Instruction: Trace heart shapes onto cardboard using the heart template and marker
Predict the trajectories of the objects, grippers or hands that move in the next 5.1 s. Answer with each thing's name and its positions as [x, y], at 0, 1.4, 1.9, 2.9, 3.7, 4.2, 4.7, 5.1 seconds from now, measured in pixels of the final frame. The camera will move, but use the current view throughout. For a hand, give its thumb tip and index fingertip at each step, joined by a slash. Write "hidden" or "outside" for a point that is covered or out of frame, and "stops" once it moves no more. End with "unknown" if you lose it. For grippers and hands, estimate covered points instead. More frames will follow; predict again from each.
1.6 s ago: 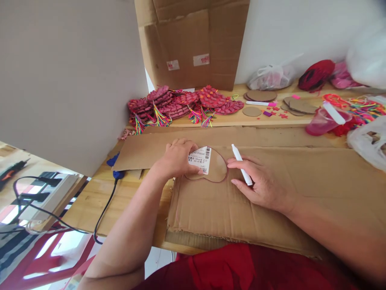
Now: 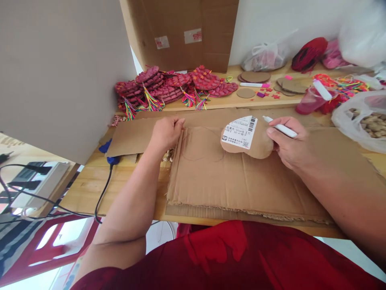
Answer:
cardboard heart template with shipping label: [247, 138] [246, 171] [211, 186] [204, 185] stops
white marker: [280, 127] [280, 156] [241, 164] [232, 166] [238, 172] stops
large cardboard sheet: [265, 172] [277, 168] stops
left hand: [182, 120]/[182, 130] [178, 119]/[181, 121] [180, 198]/[179, 186] [187, 208]/[183, 191] [187, 205]/[186, 188] [187, 203]/[187, 189] stops
right hand: [263, 131]/[271, 126] [261, 159]/[265, 153] [227, 173]/[229, 166] [221, 180]/[220, 172] [229, 194]/[226, 180] [228, 194]/[225, 181] [231, 192]/[226, 181] [232, 192]/[226, 181]

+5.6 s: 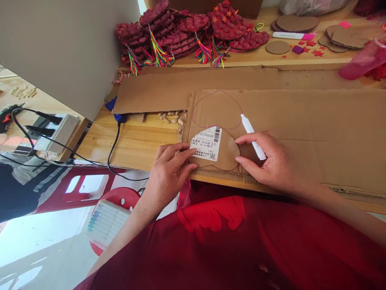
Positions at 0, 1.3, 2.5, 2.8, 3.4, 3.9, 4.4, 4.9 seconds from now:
left hand: [194, 162]/[196, 151] [185, 159]/[186, 137] [203, 162]/[205, 143] [203, 163]/[206, 145] [203, 161]/[207, 145] [203, 160]/[210, 149] [204, 160]/[211, 153] [204, 160]/[211, 155]

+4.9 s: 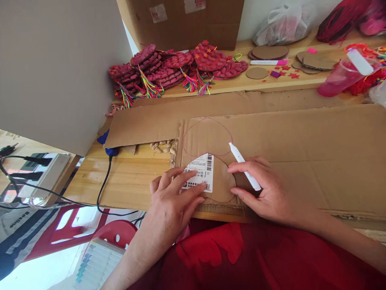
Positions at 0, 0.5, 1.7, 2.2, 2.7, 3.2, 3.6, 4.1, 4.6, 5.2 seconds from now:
white marker: [245, 167] [244, 167] [244, 166] [263, 161] [260, 163] [249, 166] [248, 166] stops
left hand: [198, 194]/[205, 187] [206, 193]/[209, 187] [207, 193]/[214, 177] [207, 189]/[213, 175] [206, 189]/[214, 176] [200, 188]/[213, 176] [197, 186]/[213, 176] stops
right hand: [236, 185]/[230, 172] [236, 186]/[230, 173] [235, 186]/[230, 173] [255, 162]/[243, 156] [249, 166]/[239, 161] [237, 182]/[231, 171] [235, 183]/[230, 171] stops

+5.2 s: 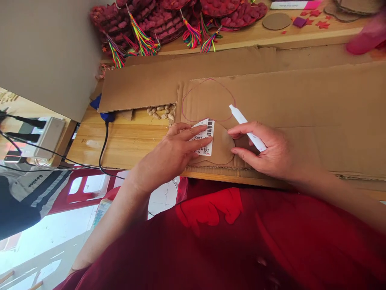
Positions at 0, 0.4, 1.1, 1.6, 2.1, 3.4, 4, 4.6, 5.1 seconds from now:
white marker: [248, 128] [248, 128] [248, 128] [238, 145] [242, 143] [270, 115] [246, 139] [244, 138] [247, 135]
left hand: [196, 151]/[211, 141] [195, 150]/[212, 141] [196, 151]/[212, 141] [196, 150]/[205, 130] [208, 170]/[212, 153] [203, 163]/[216, 152] [208, 165]/[217, 152] [213, 164]/[217, 152] [212, 163]/[216, 153]
right hand: [235, 147]/[229, 135] [236, 147]/[229, 136] [234, 147]/[228, 136] [231, 157]/[219, 152] [233, 156]/[222, 149] [261, 121]/[247, 126] [234, 150]/[228, 147] [233, 151]/[224, 149] [233, 154]/[226, 146]

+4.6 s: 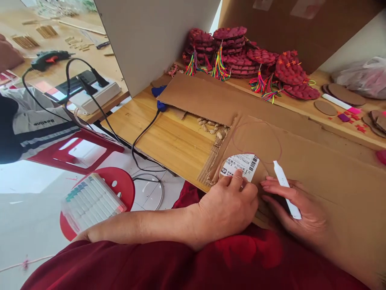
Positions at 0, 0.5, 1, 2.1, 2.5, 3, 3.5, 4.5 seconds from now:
cardboard heart template with shipping label: [246, 177] [247, 179] [247, 177] [247, 177] [247, 177] [252, 178] [257, 179] [255, 178]
white marker: [287, 190] [293, 189] [290, 188] [289, 187] [308, 181] stops
left hand: [251, 200]/[252, 189] [251, 199]/[251, 190] [251, 199]/[251, 190] [248, 197]/[252, 188] [242, 193]/[252, 187] [237, 192]/[250, 187] [234, 189]/[251, 188] [233, 190]/[249, 187]
right hand: [266, 195]/[262, 190] [265, 198]/[266, 189] [264, 199]/[267, 188] [262, 200]/[265, 187] [281, 191]/[283, 182] [290, 189]/[287, 182] [293, 187]/[290, 180] [293, 188]/[285, 180]

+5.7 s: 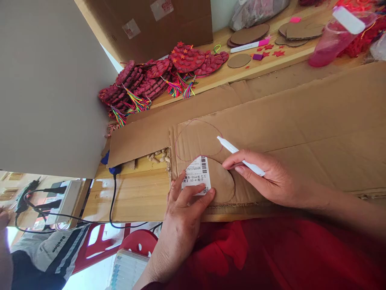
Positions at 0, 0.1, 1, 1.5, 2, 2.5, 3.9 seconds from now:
white marker: [241, 156] [241, 157] [250, 148] [244, 153] [250, 148] [251, 146] [247, 151]
right hand: [237, 169]/[225, 167] [237, 169]/[225, 167] [243, 159]/[233, 159] [239, 165]/[229, 166] [242, 159]/[233, 158] [242, 159]/[234, 158] [240, 166]/[231, 165]

